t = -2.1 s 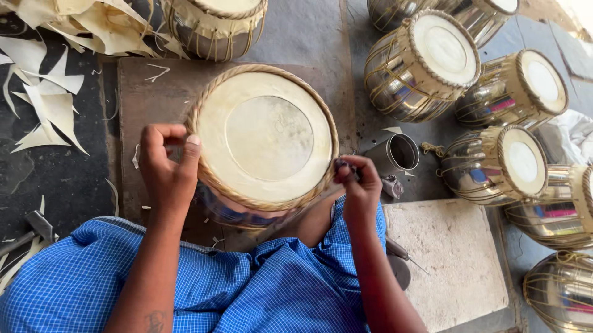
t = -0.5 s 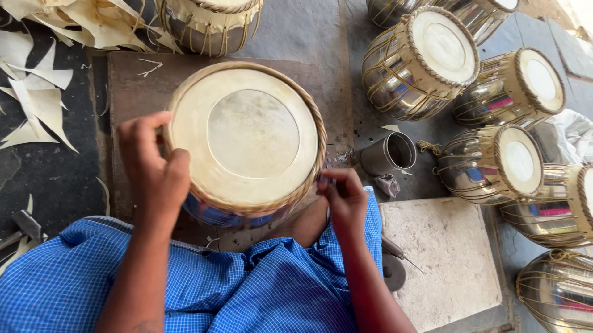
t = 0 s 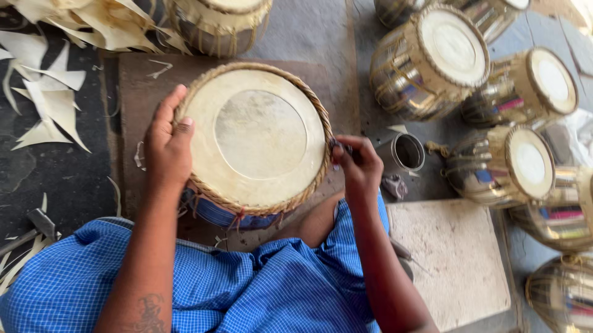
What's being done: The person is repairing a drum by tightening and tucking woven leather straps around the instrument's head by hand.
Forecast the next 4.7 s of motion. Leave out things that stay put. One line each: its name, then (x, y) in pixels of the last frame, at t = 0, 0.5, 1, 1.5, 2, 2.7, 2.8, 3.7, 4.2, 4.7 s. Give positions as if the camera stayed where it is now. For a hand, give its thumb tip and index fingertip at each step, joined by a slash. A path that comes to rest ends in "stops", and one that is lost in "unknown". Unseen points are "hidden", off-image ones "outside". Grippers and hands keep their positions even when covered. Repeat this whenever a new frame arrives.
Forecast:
steel drum with hide head and braided rim: (254, 146) (251, 145) (251, 143) (250, 142) (242, 142) (245, 134) (242, 137) (242, 142) (240, 137) (248, 137)
small dark purple cloth swab: (336, 146) (330, 175) (326, 178) (321, 182) (316, 185) (318, 141) (319, 134) (321, 121) (324, 136) (307, 196)
left hand: (187, 119)/(180, 88) (184, 132)/(159, 106) (183, 119)/(174, 89) (179, 113)/(158, 84) (179, 118)/(152, 83) (169, 106)/(165, 78) (171, 107)/(167, 79) (178, 104)/(169, 78) (170, 101)/(162, 75) (163, 123)/(156, 116)
right hand: (340, 150)/(342, 142) (328, 178)/(329, 169) (324, 163)/(323, 157) (322, 183)/(319, 172) (316, 189)/(318, 182) (324, 179)/(315, 169) (328, 139)/(325, 135) (311, 121)/(316, 115) (325, 135)/(328, 129) (311, 195)/(311, 188)

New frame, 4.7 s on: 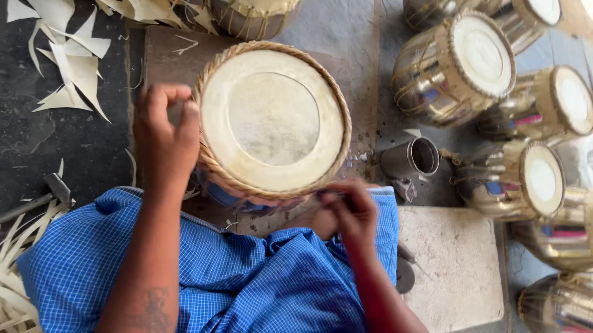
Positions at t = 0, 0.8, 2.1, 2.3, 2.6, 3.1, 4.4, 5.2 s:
steel drum with hide head and braided rim: (271, 129) (259, 131) (257, 138) (257, 140) (263, 141) (259, 141) (264, 145) (263, 150)
small dark purple cloth swab: (324, 195) (334, 171) (313, 202) (352, 164) (333, 185) (338, 167) (314, 211) (331, 207)
left hand: (189, 105)/(182, 96) (182, 102)/(173, 87) (189, 110)/(178, 75) (195, 92)/(176, 62) (200, 94)/(197, 69) (198, 94)/(194, 63) (195, 93)/(194, 74) (204, 104)/(198, 83)
right hand: (329, 195)/(329, 188) (342, 171)/(344, 162) (311, 207)/(317, 197) (357, 168)/(359, 159) (334, 184)/(336, 181) (337, 173)/(340, 164) (312, 214)/(317, 211) (322, 208)/(319, 194)

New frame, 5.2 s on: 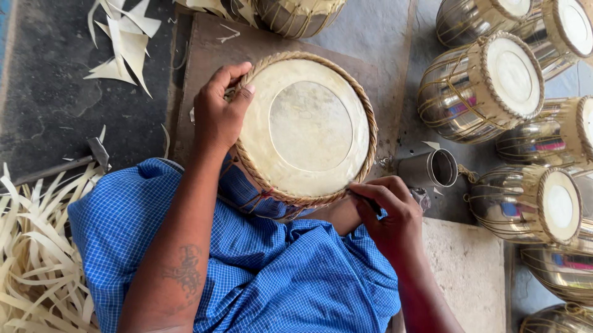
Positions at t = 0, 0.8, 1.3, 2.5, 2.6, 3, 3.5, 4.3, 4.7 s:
small dark purple cloth swab: (361, 196) hidden hidden (443, 170) (431, 171) (450, 155) (396, 170) hidden hidden
right hand: (352, 196)/(351, 182) (244, 156)/(242, 145) (295, 192)/(290, 184) (440, 170)/(442, 162) (430, 172)/(433, 165) (455, 160)/(460, 151) (396, 179)/(392, 159) (345, 187)/(333, 184) (376, 156)/(362, 162)

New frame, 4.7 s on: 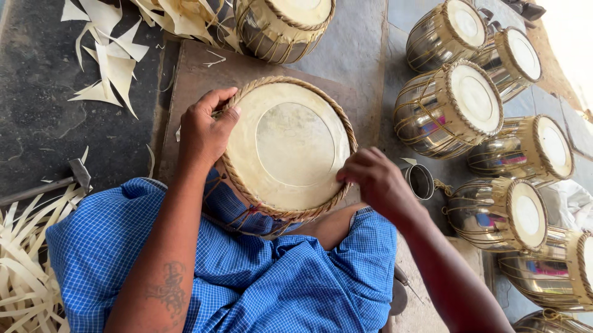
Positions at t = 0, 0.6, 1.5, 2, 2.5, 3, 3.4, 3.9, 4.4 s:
small dark purple cloth swab: hidden hidden hidden (256, 184) (253, 126) (251, 78) (348, 110) (348, 183) (316, 220)
left hand: (237, 109)/(233, 90) (236, 108)/(232, 90) (198, 90)/(226, 93) (172, 89)/(219, 90) (157, 94)/(207, 89) (171, 90)/(213, 90) (174, 87)/(212, 89) (230, 108)/(230, 100) (230, 103)/(231, 98)
right hand: (353, 172)/(341, 178) (330, 105)/(330, 101) (247, 177)/(240, 175) (257, 197)/(248, 180) (217, 95)/(217, 89) (254, 78)/(253, 71) (354, 116)/(355, 108) (354, 190)/(356, 184) (321, 223)/(325, 212)

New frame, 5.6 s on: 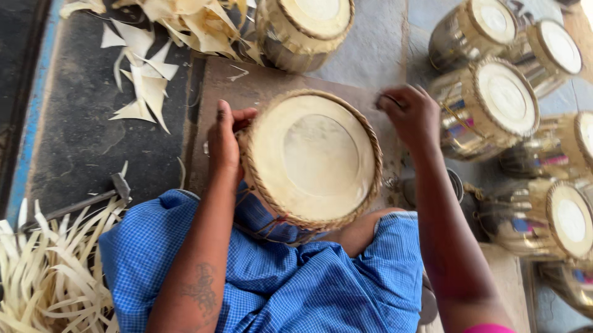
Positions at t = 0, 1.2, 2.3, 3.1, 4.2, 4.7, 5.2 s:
steel drum with hide head and braided rim: (308, 166) (292, 163) (310, 152) (310, 152) (310, 152) (310, 152) (338, 154)
small dark purple cloth swab: (381, 101) (362, 185) (377, 196) stops
left hand: (220, 103)/(252, 113) (248, 123)/(249, 111) (191, 237)/(173, 222) (172, 232)/(133, 209) (170, 276)/(99, 275) (347, 253)/(350, 217) (337, 211)/(362, 178)
right hand: (385, 103)/(388, 95) (368, 188)/(365, 178) (370, 177)/(372, 169) (368, 178)/(368, 170) (369, 160)/(370, 154) (375, 181)/(375, 166) (449, 285)/(449, 278)

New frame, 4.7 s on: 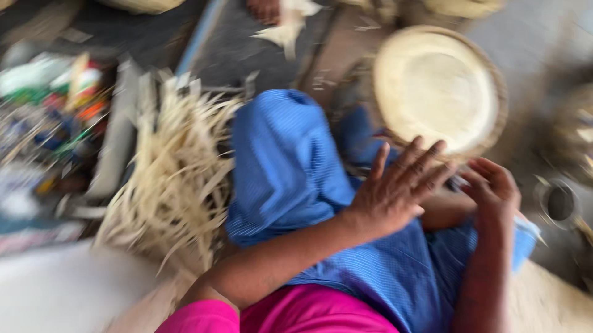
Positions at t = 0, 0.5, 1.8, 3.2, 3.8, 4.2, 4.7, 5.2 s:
steel drum with hide head and braided rim: (426, 104) (450, 124) (388, 133) (335, 59) (314, 53) (323, 58) stops
crumpled grey rag: (513, 257) (513, 257) (513, 257) (390, 125) (367, 164) (346, 163) (437, 169) (359, 155)
left hand: (417, 211)/(444, 164) (417, 186)/(464, 157) (367, 164)/(379, 136) (333, 21)/(332, 16) (290, 18)/(287, 15) (307, 25)/(308, 20) (311, 26)/(308, 20) (305, 24)/(301, 18)
right hand: (473, 174)/(480, 161) (508, 321)/(513, 314) (489, 264)/(502, 260) (403, 128)/(401, 125) (363, 175)/(370, 162) (353, 173)/(351, 166) (451, 167)/(440, 168) (371, 145)/(371, 140)

